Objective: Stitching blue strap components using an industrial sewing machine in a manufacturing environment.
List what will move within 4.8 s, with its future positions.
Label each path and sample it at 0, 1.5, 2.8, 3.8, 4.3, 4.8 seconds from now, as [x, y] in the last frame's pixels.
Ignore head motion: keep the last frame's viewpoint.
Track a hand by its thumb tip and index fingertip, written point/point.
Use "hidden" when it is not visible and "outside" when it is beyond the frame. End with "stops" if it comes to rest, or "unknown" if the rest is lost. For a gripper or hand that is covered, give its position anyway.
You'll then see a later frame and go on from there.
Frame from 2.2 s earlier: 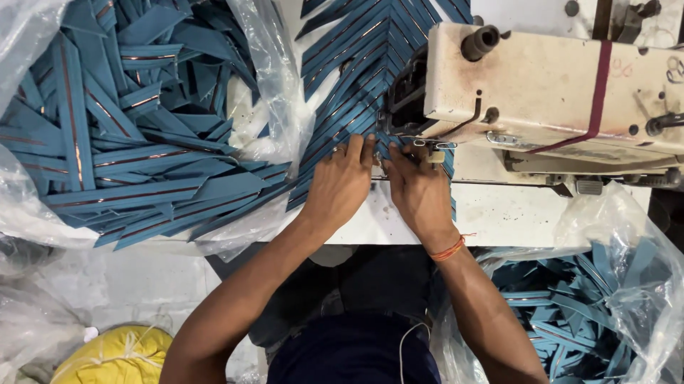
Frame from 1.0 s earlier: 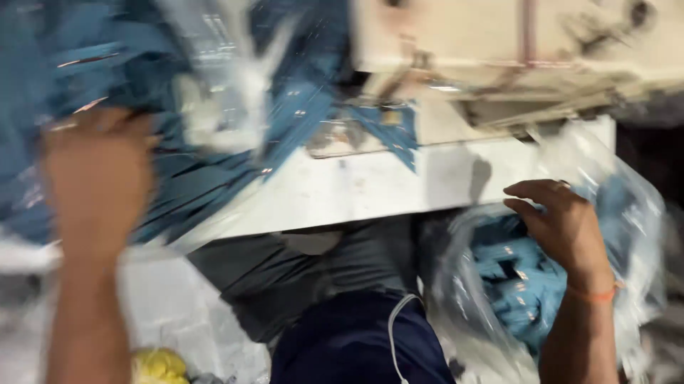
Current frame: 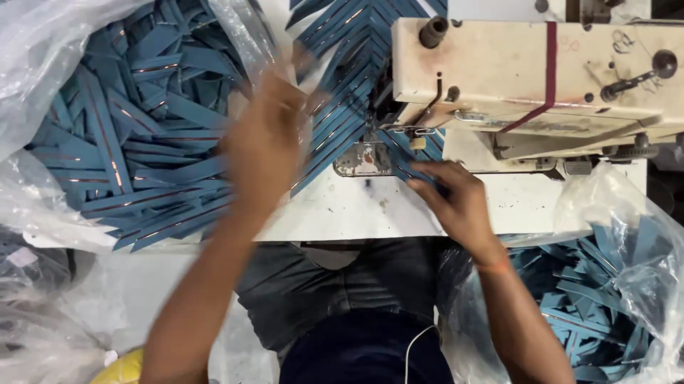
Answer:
blue strap with copper stripe: [299, 69] [315, 171] hidden hidden hidden hidden
short blue strap: [419, 176] [396, 146] hidden hidden hidden hidden
blue strap with copper stripe: hidden hidden [238, 126] [324, 169] [312, 180] [307, 180]
short blue strap: hidden hidden [510, 282] [408, 163] [401, 156] [400, 151]
left hand: [298, 106]/[282, 85] [360, 146]/[359, 130] [241, 157]/[240, 152] [361, 171]/[352, 150] [351, 166]/[358, 140] [352, 160]/[355, 138]
right hand: [411, 186]/[414, 166] [385, 161]/[384, 142] [524, 291]/[519, 274] [405, 179]/[409, 154] [387, 170]/[385, 150] [385, 165]/[380, 145]

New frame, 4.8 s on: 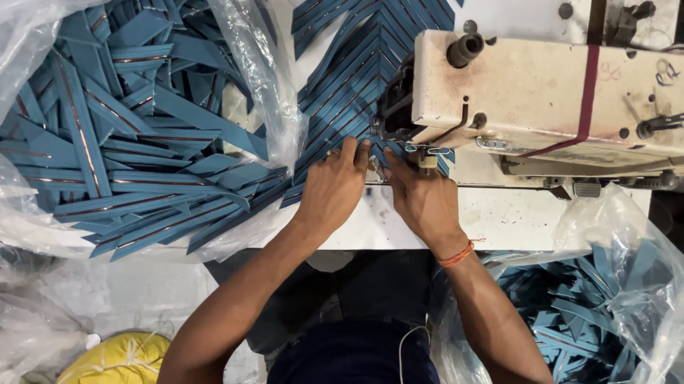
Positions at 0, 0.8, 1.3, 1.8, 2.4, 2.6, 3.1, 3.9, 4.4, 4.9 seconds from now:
chevron chain of stitched blue straps: [369, 75] [367, 67] [350, 92] [350, 92] [350, 92] [350, 92] [355, 73] [354, 67] [351, 89] [351, 89]
blue strap with copper stripe: [305, 183] [309, 171] [323, 163] [323, 163] hidden hidden hidden hidden hidden hidden
short blue strap: [404, 156] [411, 162] [416, 166] [416, 166] [416, 166] hidden hidden hidden hidden hidden
blue strap with copper stripe: hidden hidden hidden [214, 79] [290, 201] [293, 202] [296, 191] [295, 177] [318, 140] [329, 174]
short blue strap: hidden hidden hidden hidden [487, 249] [406, 171] [389, 159] [399, 150] [400, 158] [419, 178]
left hand: [355, 167]/[360, 142] [357, 153]/[359, 128] [220, 146]/[230, 133] [220, 171]/[244, 139] [347, 173]/[351, 157] [346, 174]/[355, 154] [348, 171]/[355, 145] [350, 154]/[358, 132] [323, 164]/[330, 145] [205, 149]/[210, 140]
right hand: [390, 175]/[387, 153] [391, 161]/[392, 153] [523, 250]/[524, 234] [509, 275]/[500, 265] [484, 268]/[477, 243] [405, 194]/[408, 172] [381, 177]/[382, 159] [384, 161]/[382, 148] [403, 176]/[414, 163] [527, 299]/[528, 295]

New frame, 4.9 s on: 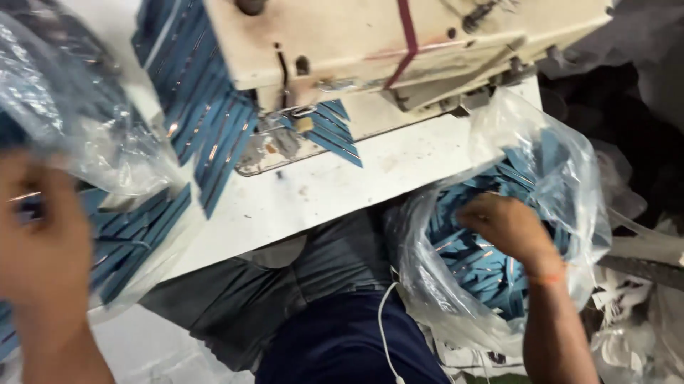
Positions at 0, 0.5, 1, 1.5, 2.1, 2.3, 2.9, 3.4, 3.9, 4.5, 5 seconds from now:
chevron chain of stitched blue straps: [208, 96] [208, 96] [208, 96] [200, 61] [203, 61] [200, 54] [187, 81] [187, 81] [187, 81] [187, 81] [188, 68]
blue strap with copper stripe: [30, 203] [212, 175] [209, 196] [214, 192] [215, 184] [219, 179] [209, 184] hidden hidden hidden hidden
short blue strap: hidden [448, 187] [292, 143] [292, 134] [301, 136] [304, 137] [314, 139] [314, 139] [314, 139] hidden hidden
blue strap with copper stripe: hidden hidden hidden hidden hidden hidden [87, 253] [147, 238] [189, 201] [193, 194] [189, 189]
short blue strap: hidden hidden hidden hidden hidden hidden hidden hidden [460, 220] [280, 149] [278, 141]
left hand: [68, 183]/[72, 171] [245, 178]/[251, 139] [254, 159]/[250, 131] [254, 157]/[249, 127] [258, 147]/[250, 122] [257, 140]/[248, 116] [98, 259]/[103, 232] [196, 185]/[199, 169] [237, 174]/[244, 150] [250, 170]/[244, 138] [247, 162]/[244, 135]
right hand: [462, 215]/[462, 211] [439, 204]/[447, 195] [285, 150]/[283, 133] [285, 148]/[277, 128] [283, 138]/[277, 125] [285, 133]/[284, 124] [452, 227]/[455, 220] [445, 237]/[439, 219] [470, 229]/[471, 217] [284, 165]/[280, 143] [285, 154]/[276, 137]

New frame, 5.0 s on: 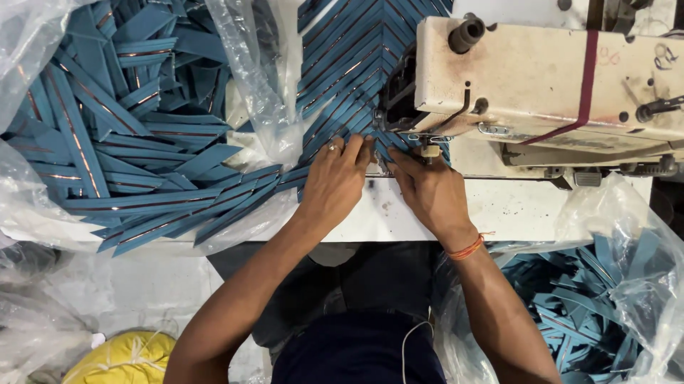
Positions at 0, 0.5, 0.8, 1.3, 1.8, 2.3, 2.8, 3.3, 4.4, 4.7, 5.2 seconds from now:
chevron chain of stitched blue straps: [369, 75] [362, 69] [365, 66] [386, 93] [386, 93] [386, 93] [386, 93] [386, 93] [371, 74] stops
blue strap with copper stripe: [305, 173] [301, 167] [302, 165] [348, 163] [348, 163] hidden hidden hidden hidden hidden hidden
short blue strap: [395, 156] [397, 144] [415, 154] [453, 175] [453, 175] [453, 175] hidden hidden hidden hidden hidden
blue strap with copper stripe: hidden hidden hidden hidden hidden [343, 160] [307, 188] [310, 194] [308, 190] [310, 187] [311, 178]
left hand: [357, 164]/[364, 139] [354, 154]/[362, 127] [358, 148]/[364, 124] [304, 162]/[300, 146] unknown
right hand: [394, 168]/[392, 151] [394, 160]/[391, 143] [396, 155]/[392, 140] [512, 237]/[519, 219] [523, 284]/[519, 270] [519, 290]/[522, 275] [423, 183]/[425, 165] [401, 181]/[411, 151] [395, 170]/[397, 147] [395, 168]/[394, 144] [396, 155]/[396, 142]

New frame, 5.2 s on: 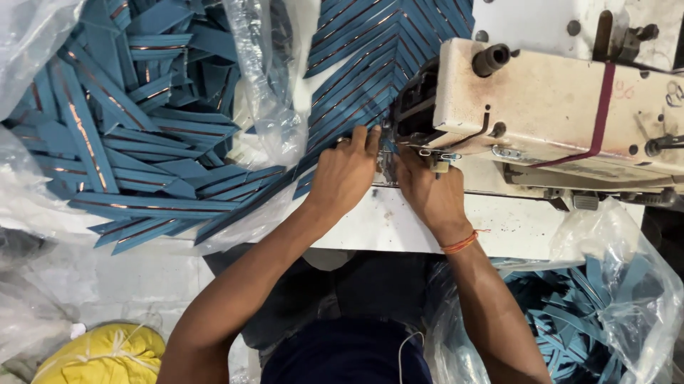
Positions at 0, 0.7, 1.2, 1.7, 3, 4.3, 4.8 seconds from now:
chevron chain of stitched blue straps: [383, 75] [377, 84] [377, 84] [377, 84] [382, 81] [380, 94] [380, 94]
blue strap with copper stripe: [312, 179] [337, 165] [337, 165] [337, 165] hidden hidden hidden
short blue strap: [409, 166] [422, 172] [422, 172] [422, 172] hidden hidden hidden
blue strap with copper stripe: hidden hidden hidden [177, 78] [312, 188] [341, 158] [341, 158]
short blue strap: hidden hidden hidden [556, 267] [401, 161] [430, 175] [430, 175]
left hand: [365, 154]/[373, 128] [189, 166]/[186, 149] [143, 136]/[146, 128] [190, 110]/[206, 103] [362, 171]/[367, 143] [198, 120]/[196, 101] [334, 182]/[339, 165]
right hand: [400, 162]/[401, 148] [508, 294]/[513, 276] [499, 296]/[501, 275] [560, 277]/[551, 263] [391, 172]/[398, 151] [543, 285]/[546, 279] [485, 307]/[491, 294]

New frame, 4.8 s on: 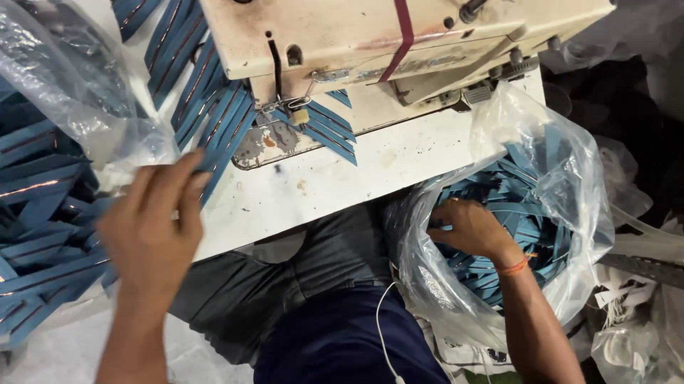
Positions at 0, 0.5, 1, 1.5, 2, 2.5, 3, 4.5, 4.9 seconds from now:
chevron chain of stitched blue straps: [208, 85] [208, 85] [208, 85] [204, 69] [205, 65] [211, 63] [225, 86] [220, 58] [224, 66]
blue strap with copper stripe: hidden [198, 187] [206, 202] [206, 200] [205, 191] [205, 186] [226, 158] hidden hidden
short blue strap: hidden [353, 163] [297, 146] [291, 140] [290, 134] [311, 135] [333, 136] hidden hidden
left hand: [196, 177]/[189, 158] [246, 160]/[245, 138] [252, 161]/[248, 132] [249, 162]/[247, 130] [250, 155]/[243, 125] [249, 142]/[241, 114] [75, 190]/[70, 166] [266, 158]/[259, 135] [258, 158]/[255, 134]
right hand: [429, 235]/[430, 221] [367, 171]/[356, 153] [285, 152]/[281, 131] [278, 154]/[272, 133] [276, 145]/[269, 126] [274, 135]/[274, 127] [444, 172]/[444, 163] [289, 155]/[285, 135] [288, 151]/[277, 134]

